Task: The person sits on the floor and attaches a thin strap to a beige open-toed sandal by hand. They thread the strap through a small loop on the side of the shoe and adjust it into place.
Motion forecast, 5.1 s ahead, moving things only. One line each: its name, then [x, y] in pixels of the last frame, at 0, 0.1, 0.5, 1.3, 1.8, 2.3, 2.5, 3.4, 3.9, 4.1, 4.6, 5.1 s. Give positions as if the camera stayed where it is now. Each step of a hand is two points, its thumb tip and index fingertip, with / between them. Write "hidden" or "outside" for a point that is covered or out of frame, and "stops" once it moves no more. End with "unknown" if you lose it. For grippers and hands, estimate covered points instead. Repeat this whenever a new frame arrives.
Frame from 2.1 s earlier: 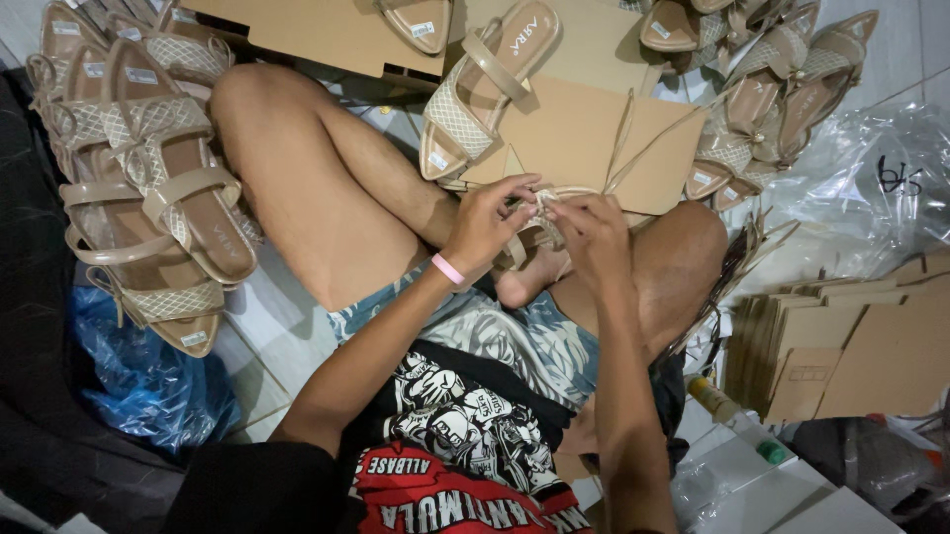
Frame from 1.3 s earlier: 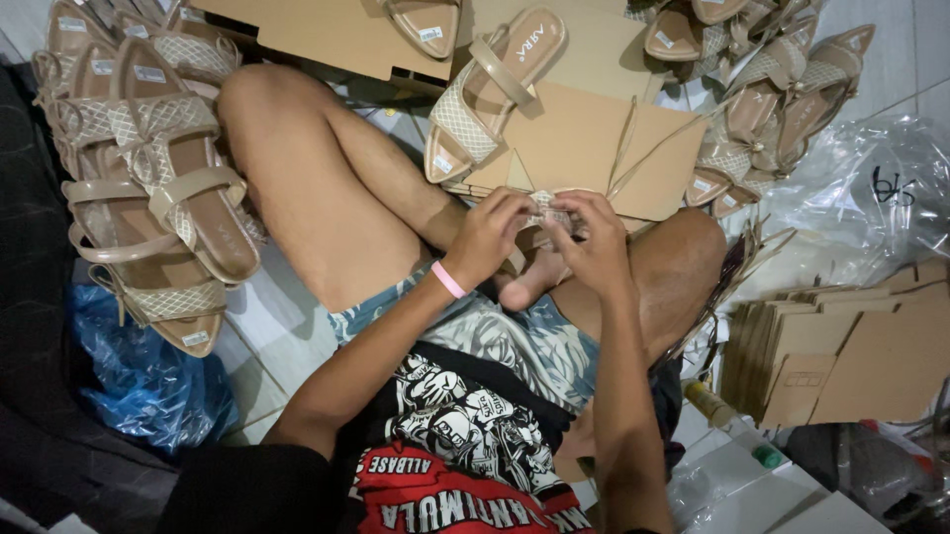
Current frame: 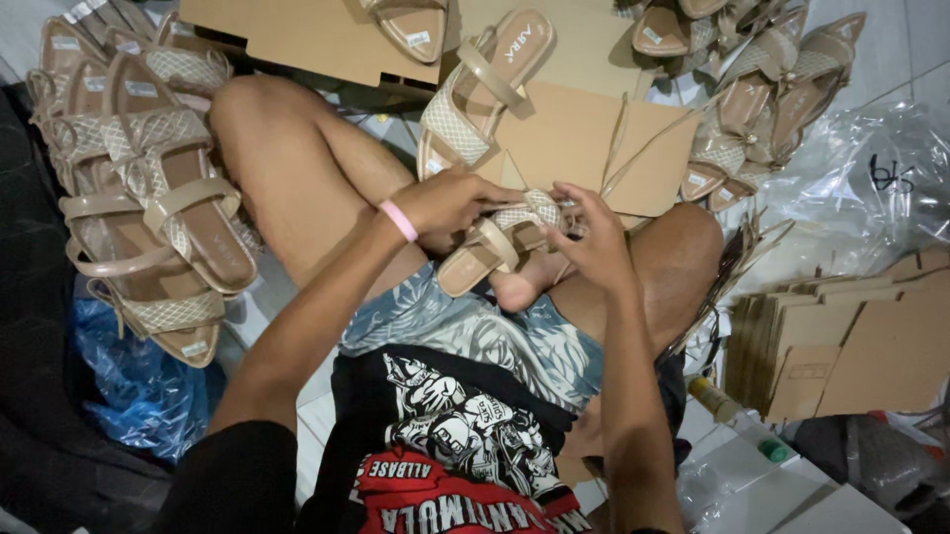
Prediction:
thin beige strap: [555, 202] [558, 204] [547, 199] [552, 211] [549, 215] [552, 213] [551, 211] [538, 198] [527, 199] [528, 200] stops
left hand: [476, 211]/[519, 196] [484, 206]/[523, 193] [494, 219]/[508, 218] [512, 231]/[520, 230] [508, 238]/[524, 244] [515, 247]/[528, 242] [501, 253]/[512, 240] [512, 209]/[518, 194] [492, 220]/[525, 221] [510, 225]/[528, 221] [503, 223]/[529, 225] [507, 244]/[508, 238]
right hand: [544, 229]/[556, 188] [546, 231]/[558, 184] [560, 201]/[551, 191] [581, 198]/[555, 190] [580, 200]/[555, 192] [572, 206]/[558, 192] [572, 205]/[558, 196] [553, 212]/[552, 198] [535, 217]/[535, 195] [537, 215]/[536, 197] stops

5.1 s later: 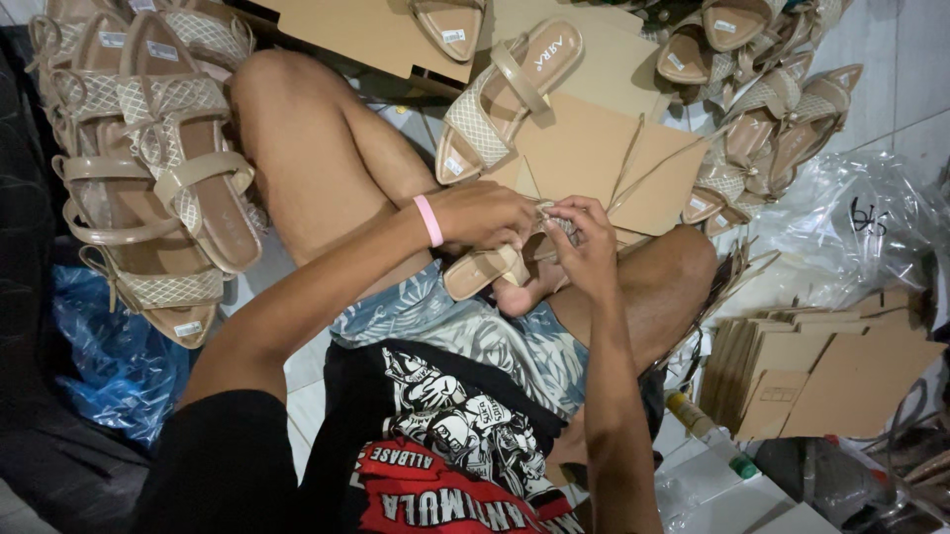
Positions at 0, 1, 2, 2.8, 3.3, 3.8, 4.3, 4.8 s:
beige open-toed sandal: [506, 255] [509, 252] [514, 253] [529, 249] [542, 244] [541, 247] [527, 258] [523, 255]
left hand: [514, 248]/[515, 242] [503, 228]/[508, 220] [526, 225]/[528, 217] [546, 211]/[544, 201] [544, 217]/[539, 199] [539, 221]/[538, 201] [542, 217]/[541, 195] [540, 204]/[536, 195]
right hand: [548, 223]/[550, 210] [550, 224]/[550, 209] [551, 222]/[553, 208] [555, 218]/[554, 202] [583, 225]/[577, 215] [576, 231]/[572, 219] [568, 222]/[570, 214] [573, 222]/[571, 210]

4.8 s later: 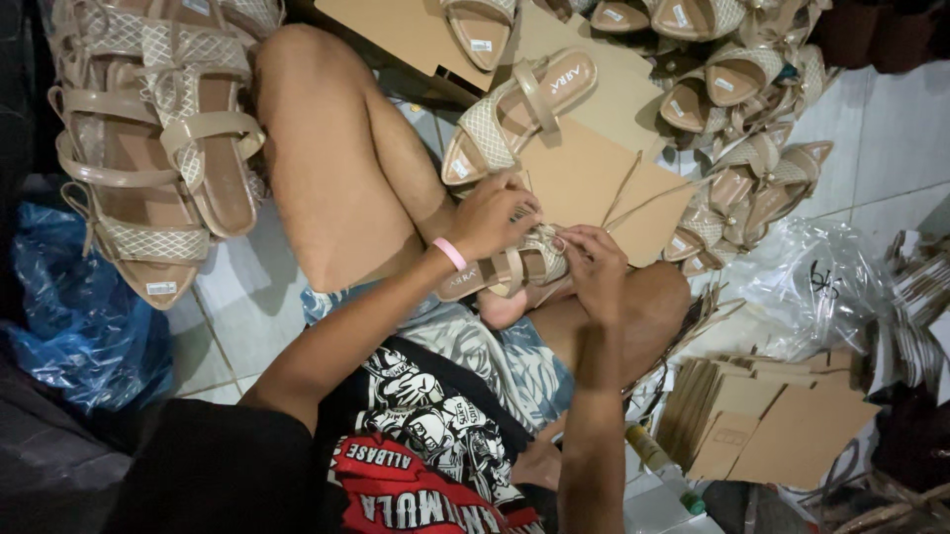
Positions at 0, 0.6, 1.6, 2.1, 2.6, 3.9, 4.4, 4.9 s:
left hand: [535, 221]/[532, 212] [539, 231]/[537, 224] [527, 242]/[528, 234] [529, 241]/[521, 236] [538, 237]/[530, 233] stops
right hand: [563, 243]/[563, 231] [573, 240]/[574, 225] [561, 255]/[565, 254] [560, 253]/[567, 249] [543, 258]/[552, 250] [542, 261]/[552, 264] [543, 257]/[557, 251] [537, 252]/[546, 249]

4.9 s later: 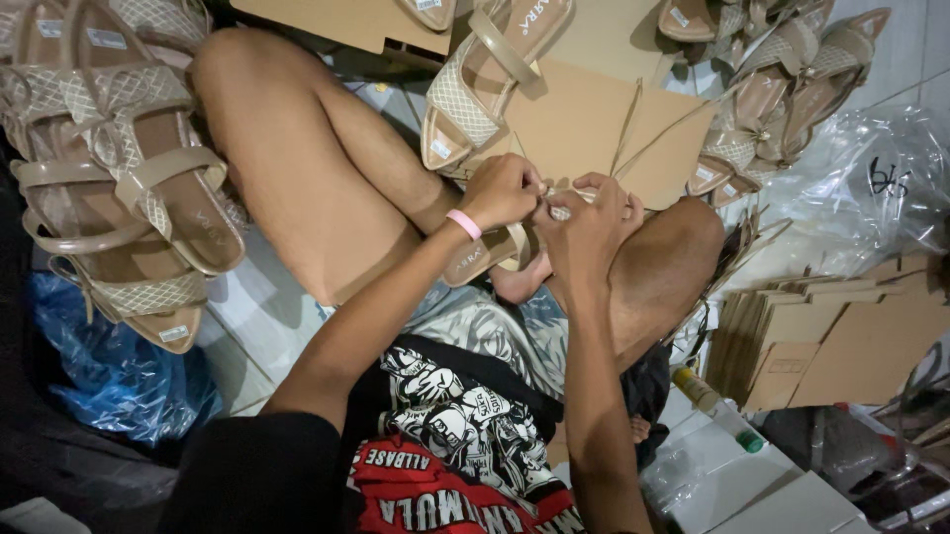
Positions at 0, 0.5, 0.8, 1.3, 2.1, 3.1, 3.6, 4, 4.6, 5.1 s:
left hand: [539, 193]/[535, 192] [538, 191]/[530, 192] [530, 214]/[529, 195] [548, 203]/[540, 196] [545, 192]/[537, 195] [546, 193]/[542, 193] [530, 215]/[534, 191] [535, 202]/[530, 195] [521, 199]/[529, 191] [539, 195]/[531, 192]
right hand: [543, 211]/[552, 206] [547, 226]/[559, 212] [553, 230]/[562, 221] [550, 223]/[561, 219] [553, 233]/[563, 230] [541, 223]/[551, 213] [553, 235]/[564, 223] [573, 218]/[575, 222] [560, 211]/[568, 214] [561, 227]/[567, 222]

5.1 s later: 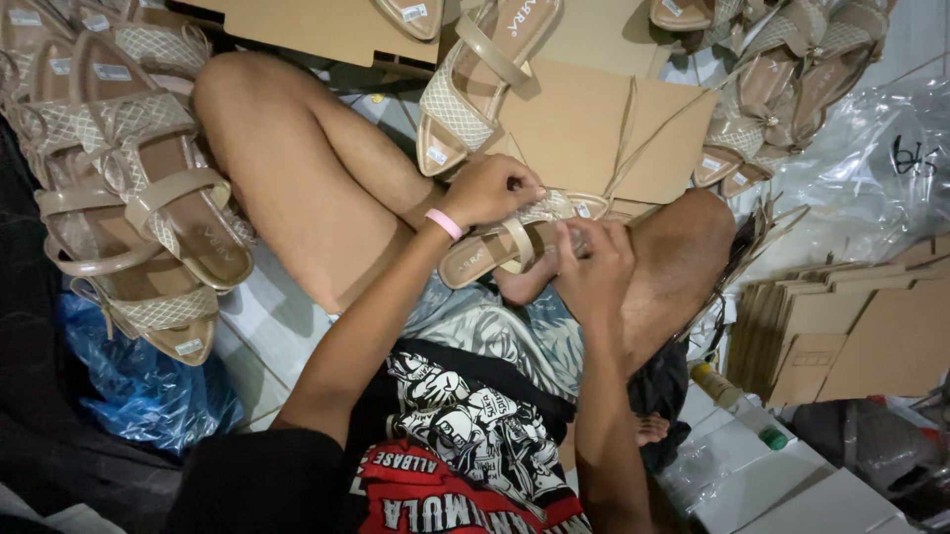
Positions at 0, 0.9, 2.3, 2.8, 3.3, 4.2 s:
thin beige strap: [552, 206] [553, 205] [562, 231] [564, 224] [559, 218] [539, 209]
left hand: [542, 195]/[534, 192] [537, 202]/[532, 193] [533, 245]/[529, 196] [531, 240]/[526, 199] [529, 240]/[515, 192] [529, 203]/[521, 198]
right hand: [565, 226]/[571, 220] [568, 223]/[571, 218] [568, 234]/[577, 220] [567, 225]/[573, 230] [563, 228]/[574, 217] [542, 222]/[550, 223]

